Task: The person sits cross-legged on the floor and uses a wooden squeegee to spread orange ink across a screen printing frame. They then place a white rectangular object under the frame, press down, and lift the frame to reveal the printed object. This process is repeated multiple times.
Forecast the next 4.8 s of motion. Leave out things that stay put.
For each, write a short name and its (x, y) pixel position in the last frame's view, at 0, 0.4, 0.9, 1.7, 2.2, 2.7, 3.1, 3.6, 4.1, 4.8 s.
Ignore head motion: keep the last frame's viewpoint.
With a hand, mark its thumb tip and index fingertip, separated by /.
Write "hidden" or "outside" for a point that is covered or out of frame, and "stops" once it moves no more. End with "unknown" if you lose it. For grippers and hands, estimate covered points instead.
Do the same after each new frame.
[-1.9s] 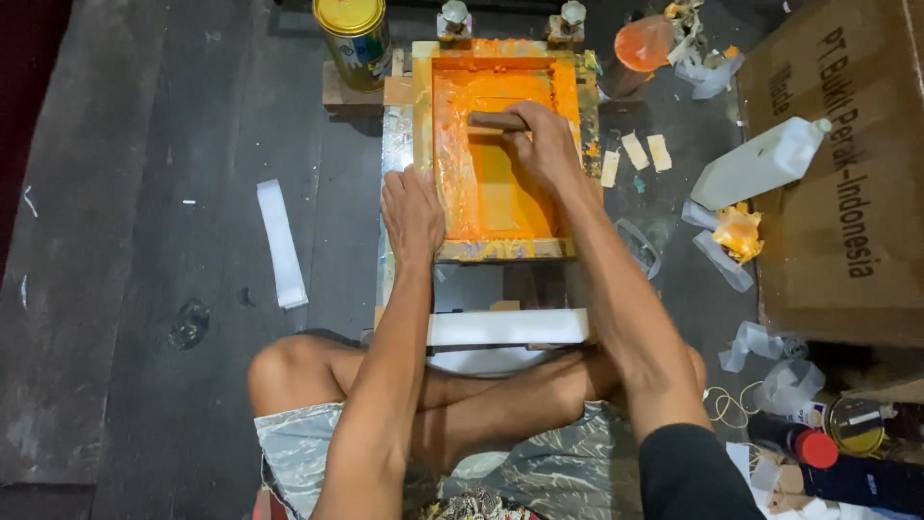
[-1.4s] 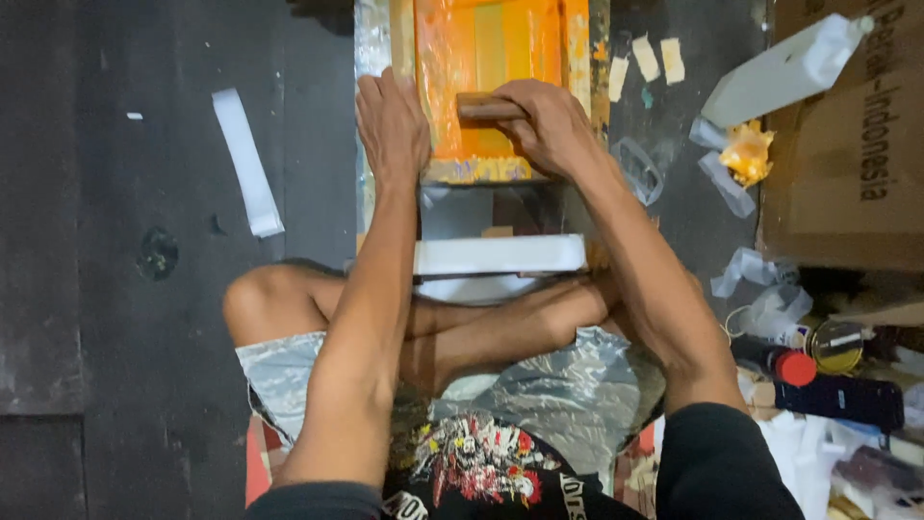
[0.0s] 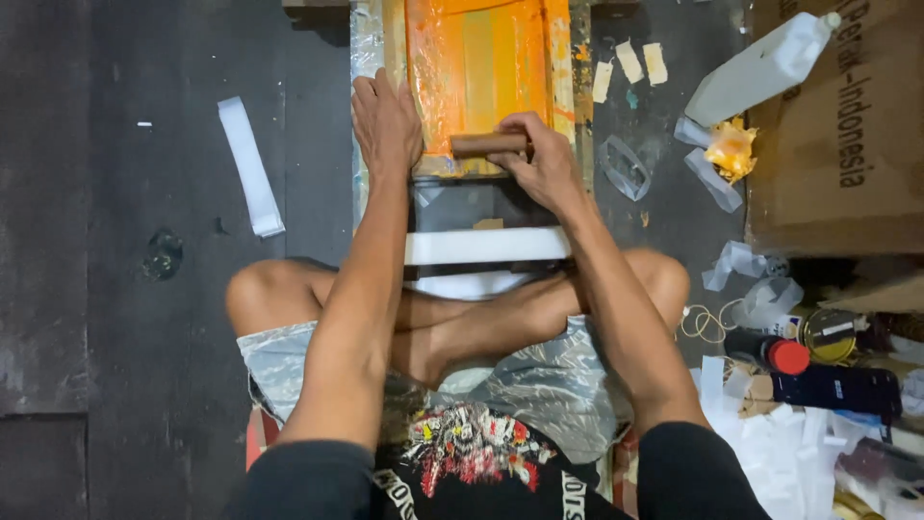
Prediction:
wooden squeegee: (488, 144) (494, 135) (492, 127) (491, 142) (480, 26) (482, 136) (482, 91) (474, 62) (483, 140) (477, 43)
left hand: (402, 87)/(385, 74) (413, 130)/(389, 122) (406, 144)/(388, 123) (419, 133)/(387, 119) (400, 100)/(383, 87) (398, 102)/(384, 86) (392, 93)/(388, 90) (392, 92)/(384, 80) (389, 88)/(387, 88) (391, 88)/(384, 80)
right hand: (491, 156)/(501, 128) (500, 146)/(504, 128) (496, 140)/(501, 120) (506, 152)/(496, 134) (501, 35)/(474, 12) (497, 139)/(480, 127) (500, 104)/(470, 90) (488, 67)/(473, 48) (507, 150)/(478, 134) (488, 47)/(475, 28)

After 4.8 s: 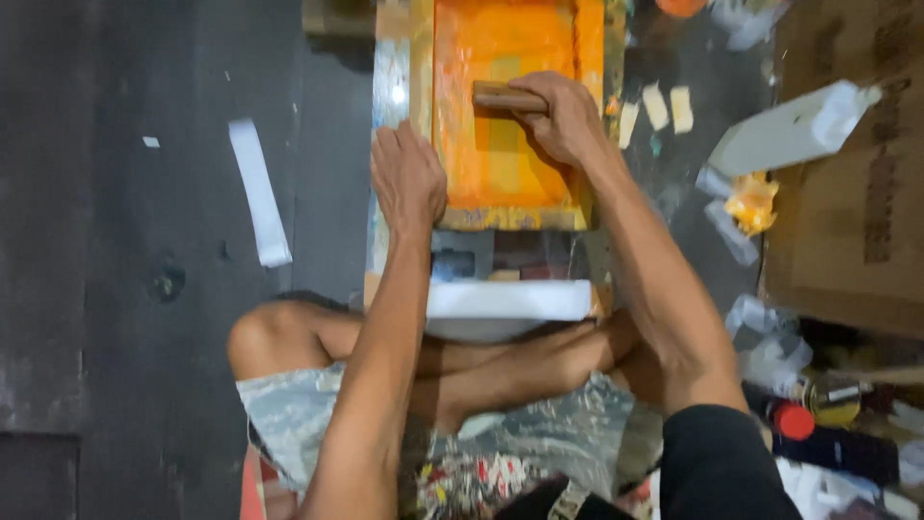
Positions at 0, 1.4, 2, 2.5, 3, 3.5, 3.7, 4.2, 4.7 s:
wooden squeegee: (510, 98) (507, 143) (515, 145) (504, 112) (509, 203) (506, 80) (504, 97) (510, 201) (576, 153)
right hand: (521, 104)/(510, 82) (524, 148)/(498, 132) (526, 153)/(512, 129) (513, 120)/(503, 98) (538, 211)/(508, 185) (518, 93)/(501, 69) (516, 104)/(498, 83) (526, 208)/(508, 187) (575, 161)/(595, 146)

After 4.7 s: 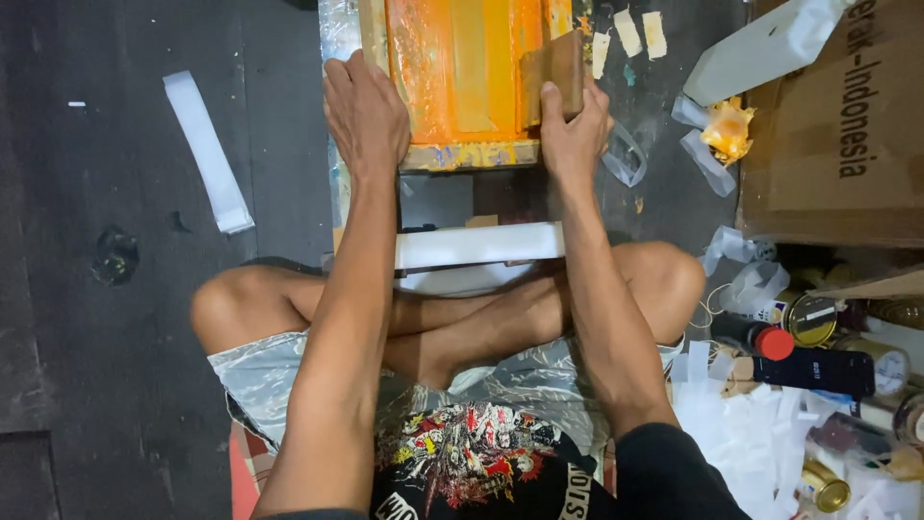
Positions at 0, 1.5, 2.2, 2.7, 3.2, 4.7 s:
wooden screen printing frame with orange ink: (469, 65) (475, 49) outside outside outside (476, 23)
translucent white strip: hidden hidden (475, 103) (476, 98) (442, 130) (196, 154)
left hand: (371, 73)/(364, 59) (399, 158)/(367, 122) (367, 22)/outside (370, 5)/outside (367, 5)/outside (245, 186)/(268, 177)
right hand: (552, 89)/(572, 74) (615, 132)/(603, 120) (481, 198)/(479, 194) (471, 179)/(475, 141) (479, 183)/(475, 171) (302, 179)/(304, 156)

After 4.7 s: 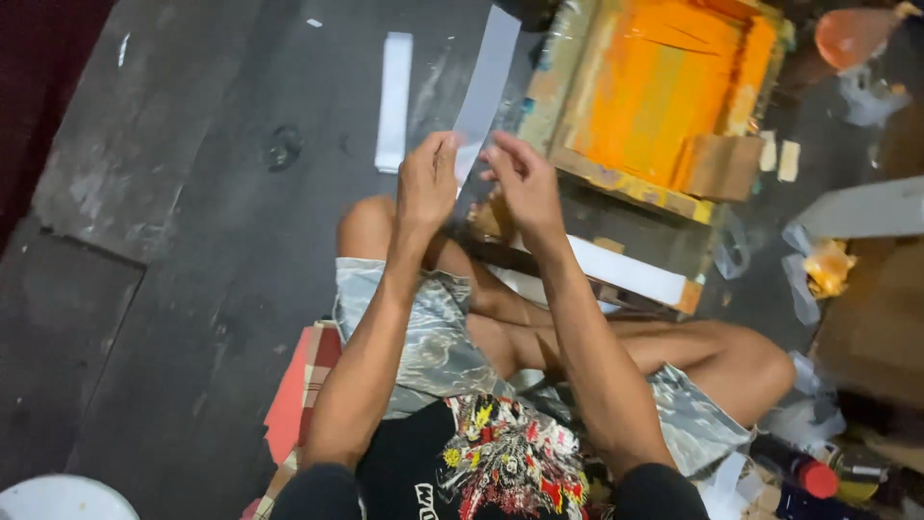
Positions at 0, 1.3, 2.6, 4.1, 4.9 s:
translucent white strip: (484, 90) (398, 94) (393, 67) (423, 106) (423, 106)
translucent white strip: hidden hidden hidden (589, 249) (651, 198)
left hand: (449, 136)/(461, 138) (390, 125)/(392, 131) (394, 98)/(391, 91) (551, 237)/(552, 218) (568, 163)/(575, 163)
right hand: (493, 150)/(495, 135) (411, 129)/(415, 122) (429, 95)/(426, 94) (629, 269)/(646, 247) (699, 241)/(716, 221)

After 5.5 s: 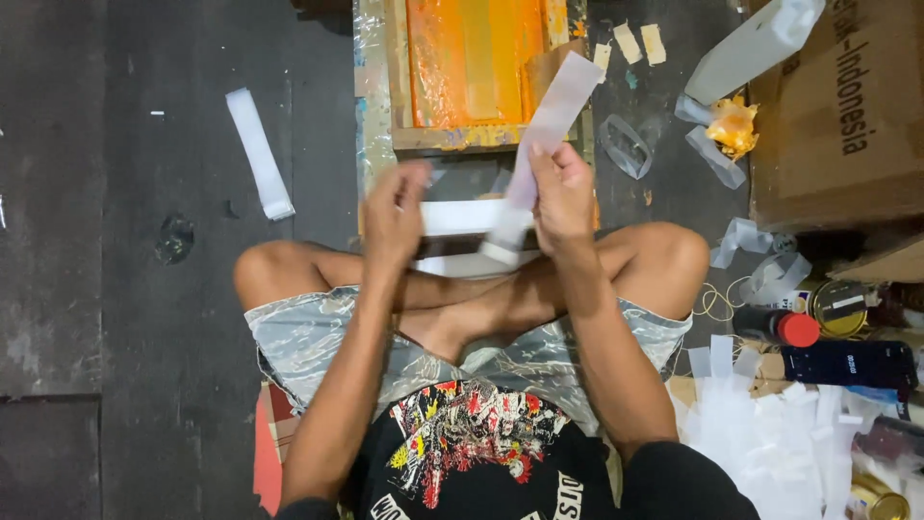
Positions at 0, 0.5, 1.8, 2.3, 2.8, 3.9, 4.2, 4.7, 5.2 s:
wooden squeegee: (546, 72) (546, 72) (546, 72) (546, 72) (546, 72) (546, 72) (546, 72) (562, 80) outside
wooden screen printing frame with orange ink: (482, 64) (478, 49) outside outside outside (481, 57) (480, 57) (477, 33) (479, 39)
translucent white strip: (537, 152) (528, 212) (479, 83) (479, 82) (480, 81) hidden hidden hidden hidden
left hand: (422, 169)/(427, 167) (400, 149)/(389, 127) (374, 1)/outside outside outside (403, 148)/(397, 141) (408, 153)/(397, 143) (415, 55)/(390, 61) (402, 59)/(394, 63)
right hand: (535, 143)/(532, 148) (525, 190)/(519, 205) (474, 164)/(475, 145) (477, 160)/(477, 143) (479, 160)/(478, 144) (498, 177)/(492, 168) (502, 174)/(495, 165) (556, 90)/(593, 73) outside

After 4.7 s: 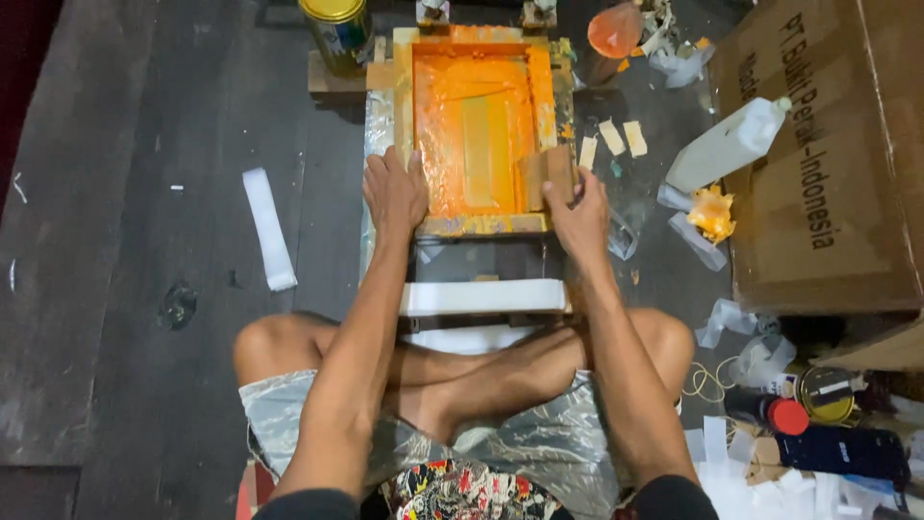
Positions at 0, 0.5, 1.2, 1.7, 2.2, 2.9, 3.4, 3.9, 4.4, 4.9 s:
wooden squeegee: (549, 176) (472, 94) (479, 208) (473, 104) (476, 201) (470, 106) (474, 205) (475, 127) (470, 167) (474, 203)
right hand: (543, 186)/(577, 171) (483, 107)/(479, 96) (504, 221)/(481, 198) (479, 117)/(465, 106) (489, 207)/(479, 204) (479, 120)/(462, 106) (489, 211)/(481, 206) (493, 136)/(481, 120) (487, 172)/(474, 167) (505, 211)/(486, 194)

